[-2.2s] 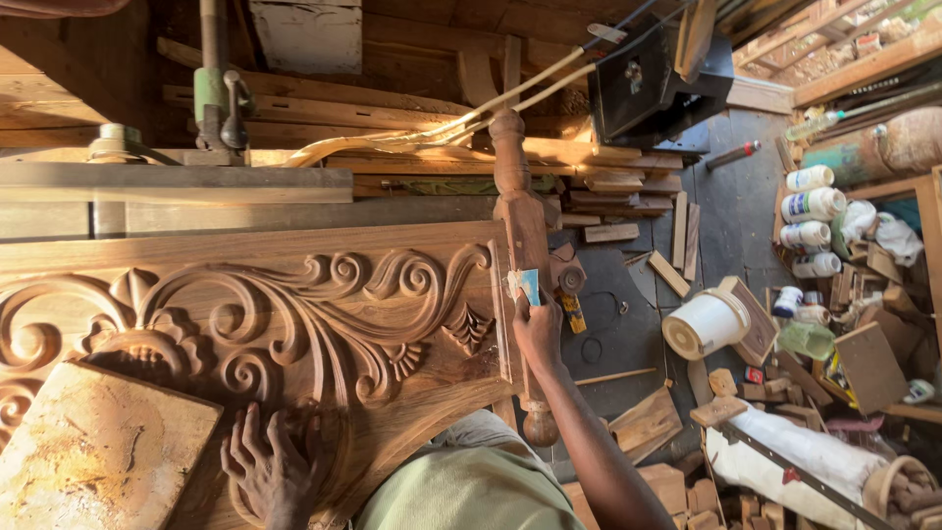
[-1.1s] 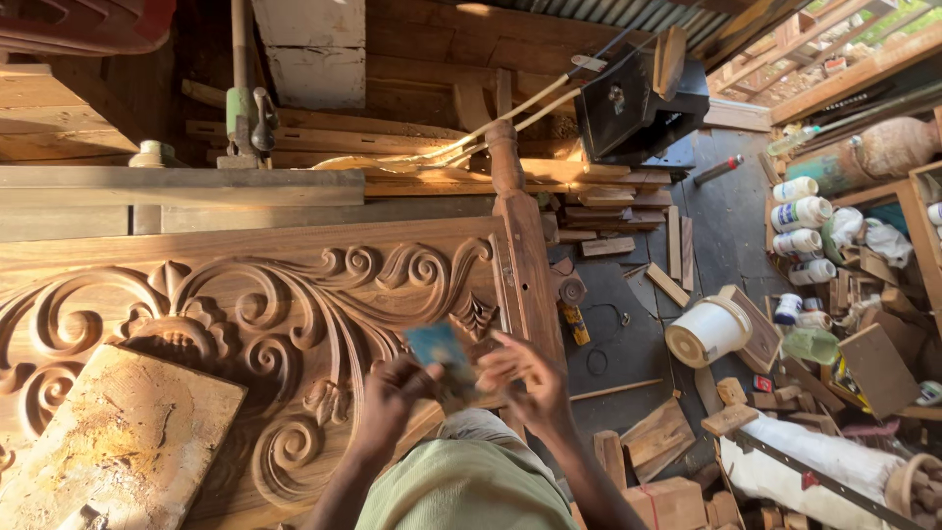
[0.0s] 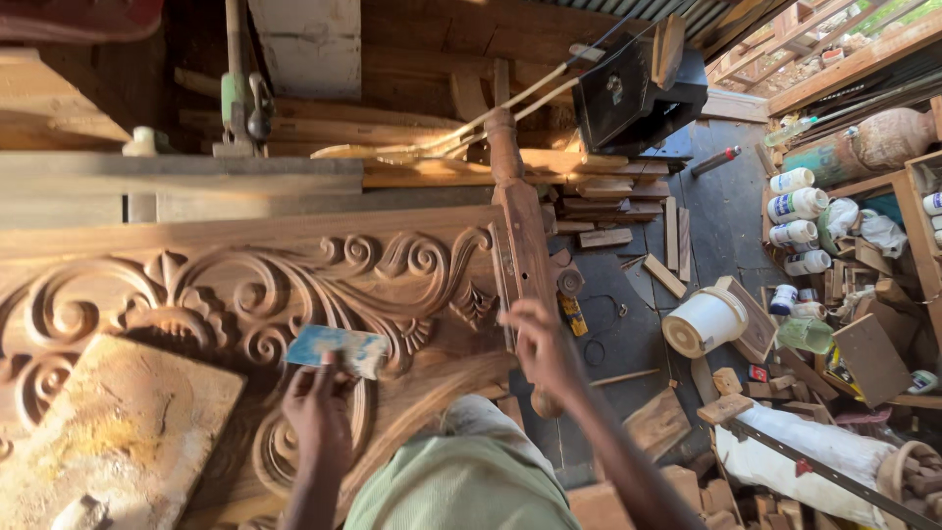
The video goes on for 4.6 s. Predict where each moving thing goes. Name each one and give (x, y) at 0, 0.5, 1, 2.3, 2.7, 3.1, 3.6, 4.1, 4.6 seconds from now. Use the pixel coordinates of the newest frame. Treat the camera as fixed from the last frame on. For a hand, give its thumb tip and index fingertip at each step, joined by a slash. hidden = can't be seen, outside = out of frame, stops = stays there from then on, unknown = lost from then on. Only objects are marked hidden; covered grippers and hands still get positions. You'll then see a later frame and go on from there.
blue metal putty scraper: (337, 350) (310, 385) (299, 381) (291, 410) (292, 435) (276, 448) (270, 440) (273, 439) (258, 471)
left hand: (329, 358)/(332, 364) (299, 393)/(303, 401) (289, 390)/(292, 397) (281, 423)/(287, 430) (285, 447)/(288, 454) (268, 457)/(276, 466) (260, 452)/(267, 459) (267, 454)/(275, 463) (252, 483)/(263, 488)
right hand: (521, 338)/(501, 318) (524, 280)/(504, 261) (528, 286)/(512, 274) (533, 285)/(504, 253) (527, 269)/(503, 269) (533, 267)/(511, 271) (543, 273)/(507, 249) (523, 294)/(496, 253) (537, 270)/(517, 230)

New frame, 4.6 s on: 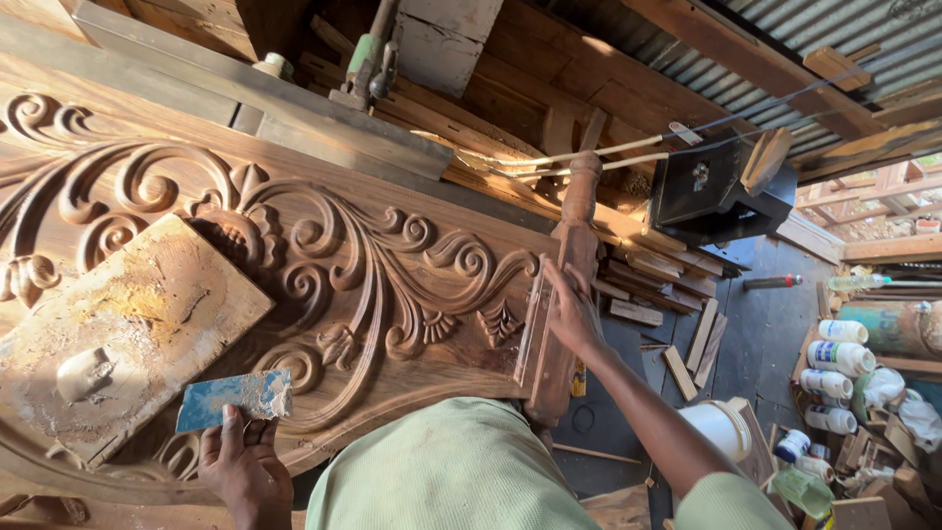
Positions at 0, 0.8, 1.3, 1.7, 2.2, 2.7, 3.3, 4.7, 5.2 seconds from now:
blue metal putty scraper: (234, 400) (269, 370) (330, 323) (348, 319) (379, 315) (415, 298) (350, 326) (358, 330) (392, 313)
left hand: (225, 410)/(233, 418) (260, 377)/(263, 389) (322, 326)/(321, 336) (338, 330)/(338, 338) (372, 319)/(371, 328) (406, 302)/(403, 314) (337, 330)/(340, 337) (347, 334)/(347, 342) (385, 319)/(387, 324)
right hand: (557, 308)/(552, 263) (565, 304)/(542, 283) (559, 310)/(533, 298) (551, 300)/(538, 287) (515, 336)/(487, 319) (475, 349)/(451, 323) (547, 311)/(537, 286) (525, 309)/(513, 281) (505, 325)/(498, 305)

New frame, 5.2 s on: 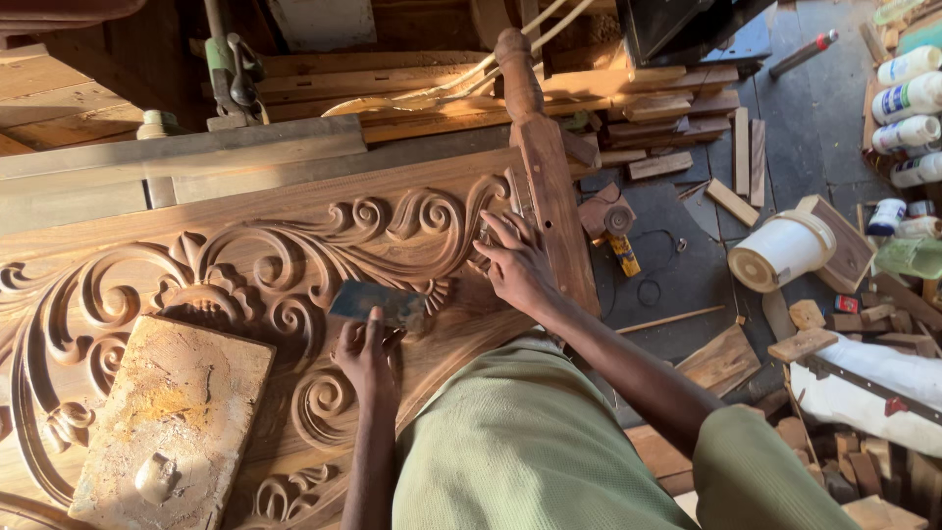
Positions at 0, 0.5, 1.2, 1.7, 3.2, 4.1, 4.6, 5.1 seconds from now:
blue metal putty scraper: (378, 305) (518, 218) (517, 218) (503, 229) (501, 234) (516, 231) (503, 222) (520, 228)
left hand: (375, 313)/(379, 317) (446, 261)/(430, 232) (381, 327)/(370, 312) (384, 330)/(369, 316) (388, 335)/(370, 316) stops
right hand: (490, 269)/(475, 253) (513, 233)/(515, 226) (515, 238)/(521, 219) (510, 240)/(511, 218) (515, 234)/(501, 231) (513, 236)/(517, 224) (515, 219)/(503, 216) (505, 230)/(501, 223)

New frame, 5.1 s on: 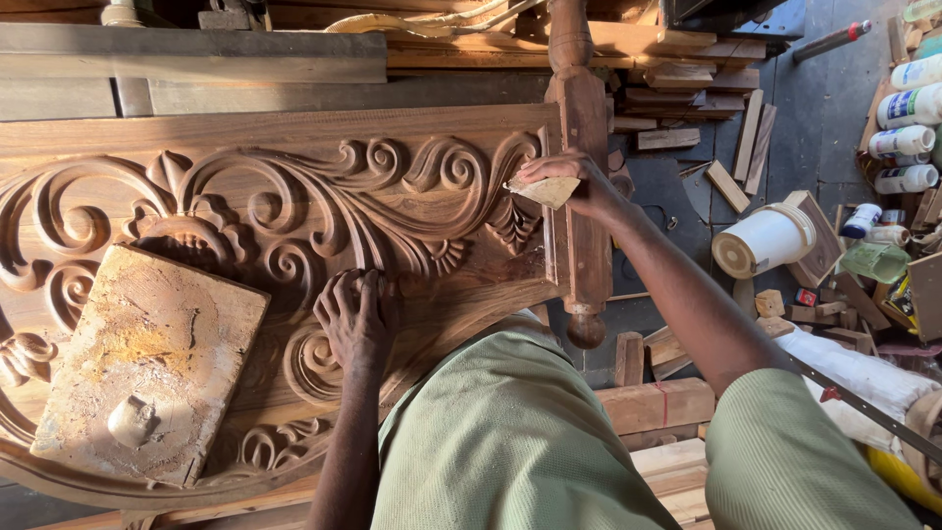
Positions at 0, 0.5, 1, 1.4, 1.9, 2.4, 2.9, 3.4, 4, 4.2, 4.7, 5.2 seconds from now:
blue metal putty scraper: (545, 190) (539, 184) (546, 175) (534, 180) (549, 198) (425, 281) (432, 268) (315, 240) (307, 274) (310, 271) stops
left hand: (387, 291)/(371, 271) (389, 287)/(372, 268) (389, 290)/(371, 269) (388, 290)/(371, 268) (390, 281)/(373, 261) (420, 283)/(424, 280) (424, 269)/(426, 264) (308, 235)/(318, 253) (297, 274)/(312, 276) (299, 270)/(316, 270) (310, 264)/(320, 261) (304, 267)/(312, 261)
right hand: (527, 189)/(524, 181) (545, 190)/(537, 179) (541, 186)/(545, 184) (535, 188)/(544, 177) (531, 216)/(536, 194) (489, 302)/(478, 287) (497, 326)/(472, 306) (523, 251)/(512, 225) (507, 206)/(501, 182) (512, 206)/(502, 187) (510, 221)/(526, 166) (517, 215)/(528, 167)

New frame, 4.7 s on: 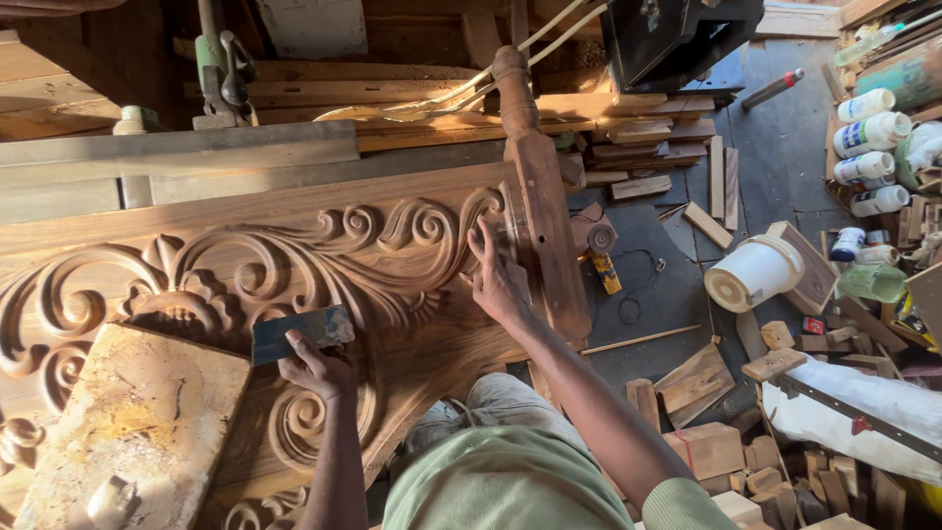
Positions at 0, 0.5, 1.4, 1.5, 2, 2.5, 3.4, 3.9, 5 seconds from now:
right hand: (483, 271)/(487, 220) (488, 265)/(487, 219) (475, 263)/(463, 239) (474, 265)/(460, 244) (481, 261)/(476, 213) (471, 281)/(456, 243) (501, 266)/(468, 256) (483, 244)/(449, 235) (470, 264)/(441, 236)

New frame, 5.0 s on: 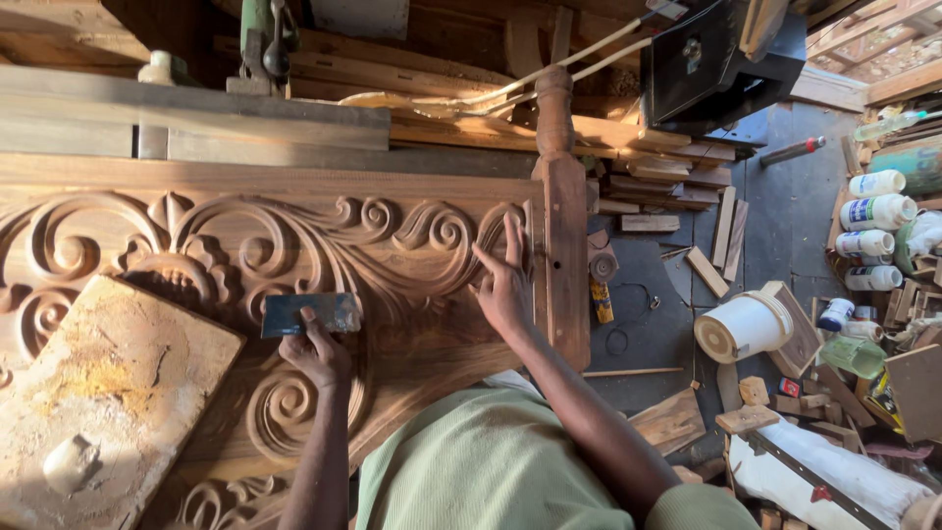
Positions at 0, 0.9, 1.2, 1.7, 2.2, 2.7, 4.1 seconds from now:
blue metal putty scraper: (311, 314) (314, 312) (309, 309) (310, 312) (461, 302) (529, 295) (490, 272)
left hand: (306, 304)/(321, 322) (306, 304)/(326, 318) (301, 307)/(319, 308) (302, 308)/(320, 311) (458, 304)/(460, 305) (366, 287)/(348, 275) (363, 291)/(337, 276)
right hand: (494, 273)/(471, 240) (487, 276)/(471, 238) (483, 295)/(466, 268) (505, 278)/(492, 244) (503, 294)/(486, 267) (521, 278)/(520, 247) (501, 288)/(491, 263)

